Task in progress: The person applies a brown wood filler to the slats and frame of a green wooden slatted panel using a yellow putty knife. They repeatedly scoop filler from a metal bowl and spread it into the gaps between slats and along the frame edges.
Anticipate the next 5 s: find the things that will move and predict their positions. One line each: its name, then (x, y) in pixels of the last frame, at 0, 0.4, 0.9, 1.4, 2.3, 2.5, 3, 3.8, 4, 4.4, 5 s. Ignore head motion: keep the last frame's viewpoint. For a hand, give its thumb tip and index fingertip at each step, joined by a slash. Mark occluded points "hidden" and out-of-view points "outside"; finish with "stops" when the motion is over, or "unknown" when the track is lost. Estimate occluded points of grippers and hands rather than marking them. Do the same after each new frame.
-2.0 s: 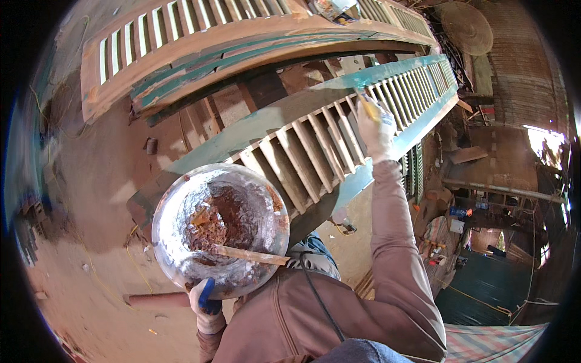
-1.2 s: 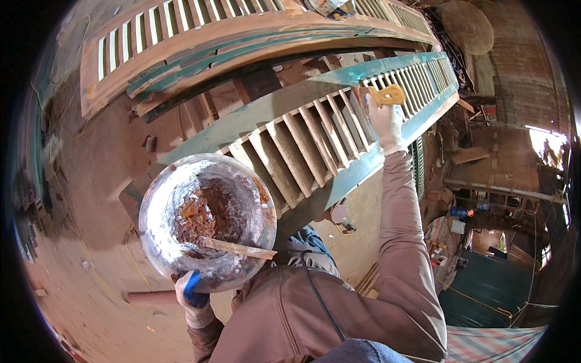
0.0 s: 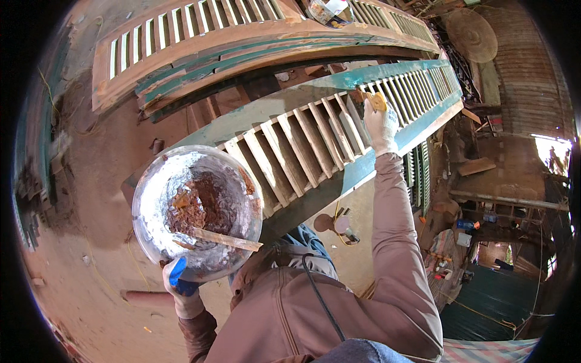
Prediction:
metal bowl of brown wood filler: (198, 213) (192, 211) (167, 233) (190, 301) (136, 308) (127, 297) (124, 276) (142, 258) (149, 253) (121, 255) (93, 247)
yellow-handled putty knife: (371, 100) (377, 102) (370, 89) (351, 103) (241, 281) (226, 291) (224, 287) (184, 286) (160, 262) (132, 259) (112, 270)
left hand: (195, 267)/(181, 259) (184, 266)/(176, 257) (173, 287)/(172, 282) (218, 335)/(215, 332) (151, 331)/(149, 324) (141, 324)/(138, 319) (134, 307)/(130, 299) (153, 297)/(149, 291) (165, 299)/(161, 291) (122, 284)/(113, 265) (83, 259)/(78, 225)
right hand: (367, 101)/(370, 102) (367, 101)/(371, 101) (360, 93)/(366, 91) (334, 113)/(328, 96) (233, 269)/(219, 260) (219, 272)/(205, 263) (217, 271)/(201, 262) (169, 280)/(157, 271) (151, 270)/(143, 260) (121, 253)/(110, 245) (107, 259)/(98, 244)

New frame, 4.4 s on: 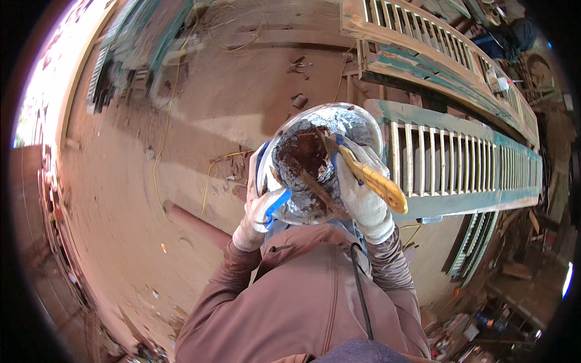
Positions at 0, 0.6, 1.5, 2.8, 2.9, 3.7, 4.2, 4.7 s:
metal bowl of brown wood filler: (316, 162) (291, 129) (278, 113) (266, 100) stops
yellow-handled putty knife: (361, 172) (301, 169) (375, 258) (353, 231) (356, 213) (351, 174) (370, 163) (369, 160)
left hand: (282, 193)/(285, 166) (255, 132)/(270, 97) (228, 96)/(243, 94) (221, 91)/(232, 90) (222, 91)/(233, 91) (221, 100)/(230, 98) stops
right hand: (338, 159)/(337, 141) (295, 154)/(299, 132) (377, 238)/(388, 231) (362, 213)/(372, 200) (366, 197)/(377, 181) (359, 165)/(370, 147) (374, 155)/(382, 141) (365, 155)/(376, 137)

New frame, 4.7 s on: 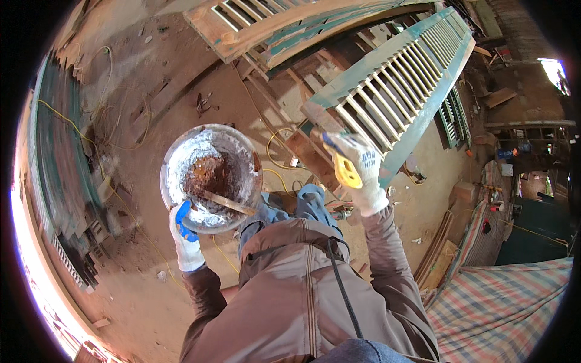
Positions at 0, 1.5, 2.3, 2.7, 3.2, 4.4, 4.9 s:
metal bowl of brown wood filler: (211, 179) (261, 107) (275, 119) (279, 112) (344, 144) (441, 156) (441, 156)
yellow-handled putty knife: (340, 161) (414, 238) (418, 226) (412, 228) (424, 226) (385, 260) (371, 246)
left hand: (181, 211)/(186, 202) (237, 142)/(251, 127) (259, 146)/(260, 126) (263, 143)/(256, 129) (326, 179)/(322, 167) (411, 209)/(411, 196) (422, 177)/(424, 170)
right hand: (333, 158)/(329, 136) (401, 237)/(416, 224) (408, 226)/(420, 214) (406, 224)/(412, 214) (414, 227)/(427, 214) (392, 247)/(400, 239) (374, 228)/(393, 230)

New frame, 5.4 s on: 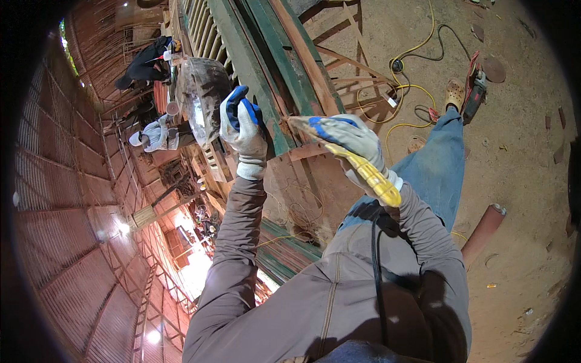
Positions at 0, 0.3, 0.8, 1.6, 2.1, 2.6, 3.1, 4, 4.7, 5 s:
yellow-handled putty knife: (350, 160) (353, 171) (348, 147) (357, 174) (353, 137) (326, 147) (361, 127) (325, 118) (323, 116) (314, 127)
right hand: (324, 158)/(315, 138) (329, 165)/(320, 146) (325, 145)/(311, 124) (334, 165)/(325, 147) (326, 156)/(317, 138) (301, 140)/(293, 109) (324, 131)/(320, 103) (317, 145)/(305, 129) (313, 143)/(303, 134) (307, 150)/(300, 140)

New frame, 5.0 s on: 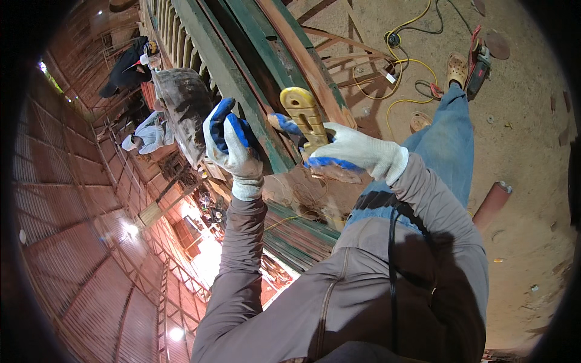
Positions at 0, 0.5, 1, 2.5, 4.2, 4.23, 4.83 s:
yellow-handled putty knife: (312, 130) (343, 138) (333, 171) (304, 138) outside outside outside
left hand: (225, 117)/(224, 102) (225, 114)/(223, 100) (225, 114)/(224, 100) (228, 117)/(227, 104) (265, 147)/(259, 141) (266, 146)/(260, 140) (239, 183)/(256, 165)
right hand: (307, 161)/(298, 144) (330, 170)/(316, 153) (343, 180)/(310, 153) (315, 148)/(288, 121) outside outside outside

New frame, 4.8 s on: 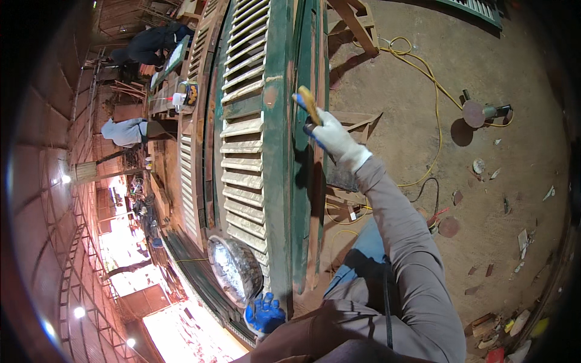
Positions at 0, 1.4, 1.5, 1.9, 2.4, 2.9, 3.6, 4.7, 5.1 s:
metal bowl of brown wood filler: (234, 270) (273, 124) (267, 128) (240, 135) (246, 134) (231, 98) (221, 82) (217, 83) (216, 83)
yellow-handled putty knife: (310, 109) (330, 81) (311, 103) (310, 144) (334, 130) (378, 93) (319, 156) (324, 143) (307, 145)
left hand: (247, 305)/(256, 294) (266, 185)/(267, 166) (261, 186)/(262, 164) (264, 174)/(241, 158) (248, 165)/(239, 147) (216, 131)/(227, 119) (192, 110)/(207, 99) (211, 109)/(205, 100) (206, 111)/(204, 98)
right hand: (304, 126)/(297, 98) (306, 99)/(275, 72) (294, 104)/(257, 84) (309, 133)/(280, 125) (318, 130)/(292, 125) (357, 99)/(356, 86) (309, 152)/(308, 136) (313, 136)/(312, 115) (296, 142)/(291, 125)

